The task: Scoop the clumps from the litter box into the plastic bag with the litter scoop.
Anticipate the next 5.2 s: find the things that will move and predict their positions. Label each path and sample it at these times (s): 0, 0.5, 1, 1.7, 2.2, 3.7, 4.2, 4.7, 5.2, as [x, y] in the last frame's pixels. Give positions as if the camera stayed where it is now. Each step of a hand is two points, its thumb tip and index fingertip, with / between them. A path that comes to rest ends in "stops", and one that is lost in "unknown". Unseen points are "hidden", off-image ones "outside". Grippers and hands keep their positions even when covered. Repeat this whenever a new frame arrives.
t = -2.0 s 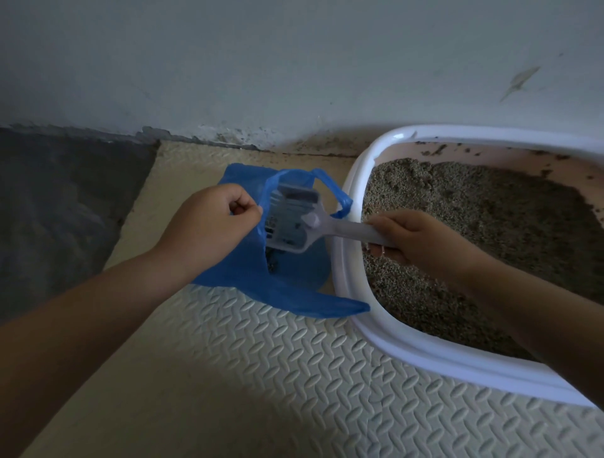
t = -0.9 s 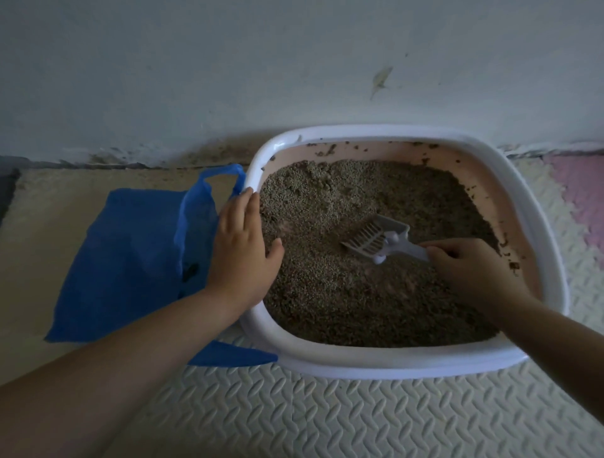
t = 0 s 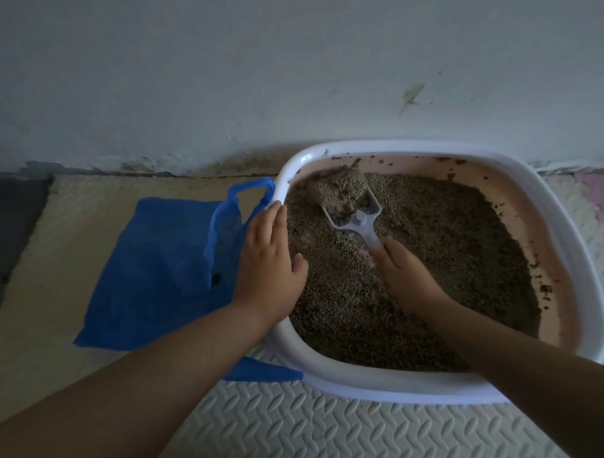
gray slotted litter scoop: [357, 217] [391, 222] [396, 223] [361, 256] [336, 221] [397, 233] [399, 242] [406, 237] [394, 245]
right hand: [370, 240]/[375, 263] [411, 255]/[409, 279] [419, 255]/[415, 277] [386, 265]/[398, 291] [355, 238]/[360, 252] [431, 266]/[415, 276] [443, 277]/[419, 281] [439, 275]/[421, 274] [433, 276]/[413, 270]

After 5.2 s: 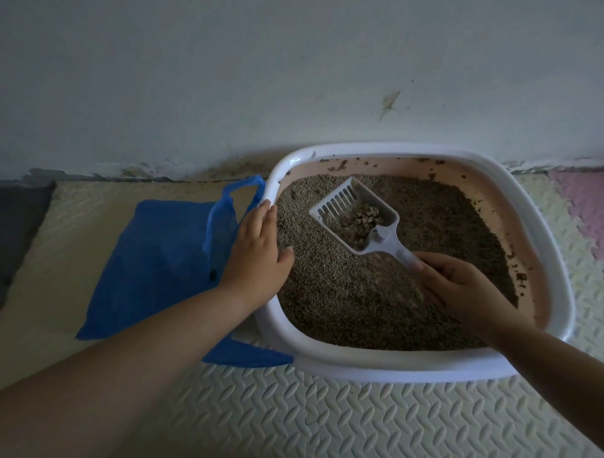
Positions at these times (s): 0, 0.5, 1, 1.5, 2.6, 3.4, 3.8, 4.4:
gray slotted litter scoop: [375, 234] [320, 253] [280, 264] [212, 268] [180, 255] [314, 247] [426, 252] [433, 249]
blue plastic bag: [164, 266] [164, 266] [182, 304] [162, 295] [160, 288] [195, 290] [170, 268] [170, 268]
left hand: [291, 242]/[275, 202] [212, 252]/[182, 244] [203, 253]/[193, 267] [158, 237]/[151, 253] [138, 240]/[133, 257] [219, 237]/[208, 251] [295, 241]/[284, 211] [302, 232]/[296, 207]
right hand: [410, 260]/[393, 257] [381, 281]/[350, 273] [325, 283]/[303, 281] [237, 266]/[252, 284] [217, 256]/[208, 242] [380, 251]/[373, 282] [474, 270]/[455, 263] [473, 258]/[448, 254]

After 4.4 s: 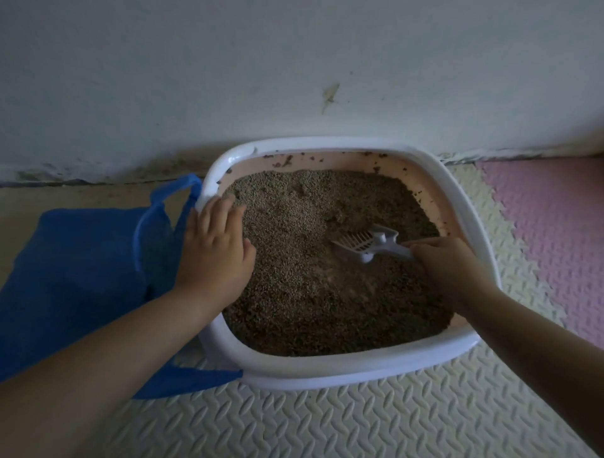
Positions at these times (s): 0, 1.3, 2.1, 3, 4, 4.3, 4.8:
gray slotted litter scoop: [379, 245] [332, 208] [346, 221] [299, 216] [320, 217] [330, 222] [332, 215]
left hand: [246, 237]/[239, 209] [237, 233]/[237, 208] [235, 237]/[213, 198] stops
right hand: [416, 251]/[393, 249] [349, 245]/[351, 264] [366, 266]/[367, 284] [315, 236]/[307, 243] [340, 251]/[350, 269] [352, 259]/[363, 278] [354, 256]/[362, 275]

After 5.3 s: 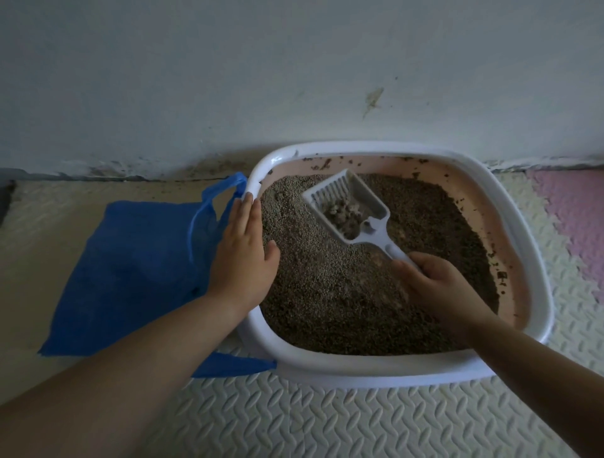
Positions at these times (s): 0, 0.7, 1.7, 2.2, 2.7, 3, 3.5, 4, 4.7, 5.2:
gray slotted litter scoop: [365, 226] [367, 237] [296, 261] [287, 272] [282, 275] [285, 274] [239, 273] [157, 279] [151, 262] [241, 261]
blue plastic bag: [137, 279] [137, 279] [137, 279] [147, 298] [149, 292] [150, 289] [150, 300] [121, 301] [122, 301] [143, 294]
left hand: [272, 233]/[256, 191] [271, 234]/[254, 190] [212, 278]/[174, 270] [213, 292]/[173, 280] [214, 307]/[188, 267] [188, 286]/[179, 260] [150, 252]/[139, 260] [115, 252]/[108, 260] [110, 246]/[103, 254] [138, 244]/[129, 252]
right hand: [390, 262]/[401, 285] [395, 272]/[396, 284] [346, 300]/[341, 279] [338, 306]/[331, 289] [336, 309]/[329, 290] [338, 308]/[334, 291] [292, 288]/[284, 277] [191, 250]/[185, 255] [202, 251]/[188, 254] [315, 266]/[298, 252]

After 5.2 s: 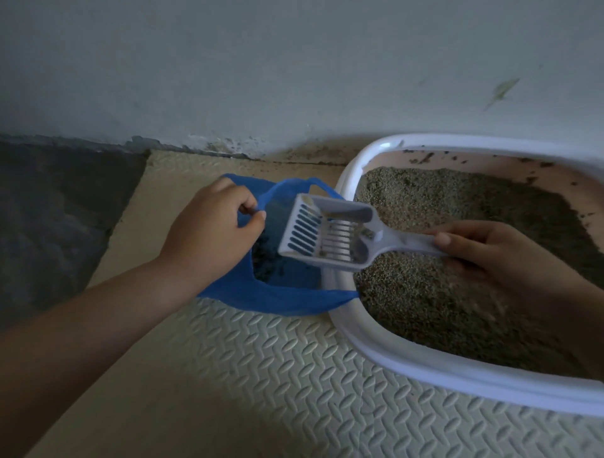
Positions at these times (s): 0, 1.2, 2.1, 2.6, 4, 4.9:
gray slotted litter scoop: [361, 236] [511, 296] [404, 297] [468, 244] [408, 263] [455, 236]
blue plastic bag: [260, 254] [248, 240] stops
left hand: [263, 209]/[256, 215] [368, 244]/[359, 207] [361, 238]/[359, 205] [360, 239]/[357, 204] [358, 238]/[353, 197] [355, 240]/[354, 196]
right hand: [453, 249]/[412, 238] [565, 282]/[558, 284] [437, 302]/[442, 304] [501, 277]/[519, 292] [436, 263]/[460, 280] [488, 263]/[485, 272]

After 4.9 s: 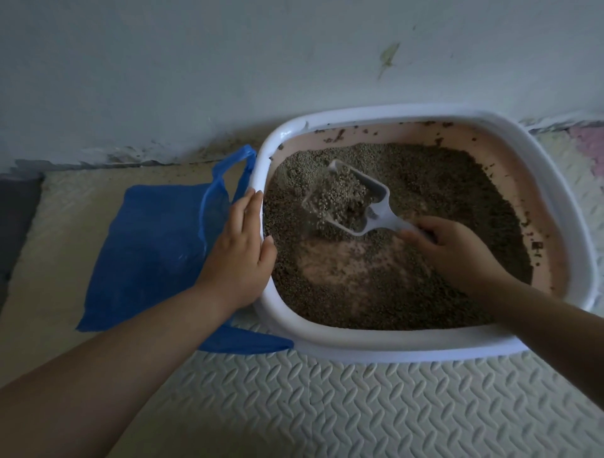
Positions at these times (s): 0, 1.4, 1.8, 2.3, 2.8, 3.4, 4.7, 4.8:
gray slotted litter scoop: [369, 211] [364, 216] [362, 217] [347, 224] [310, 242] [238, 252] [172, 247] [177, 254]
blue plastic bag: [162, 257] [162, 257] [162, 257] [162, 257] [170, 274] [175, 277] [155, 280] [154, 281]
left hand: [269, 235]/[260, 189] [270, 235]/[260, 189] [271, 235]/[259, 189] [252, 241]/[248, 191] [215, 243]/[188, 245] [161, 223]/[152, 242] [124, 234]/[117, 252] [125, 232]/[119, 251]
right hand: [401, 232]/[400, 241] [397, 236]/[398, 251] [396, 242]/[397, 255] [388, 255]/[396, 242] [359, 272]/[363, 256] [301, 262]/[290, 256] [228, 242]/[212, 235] [238, 240]/[220, 238]

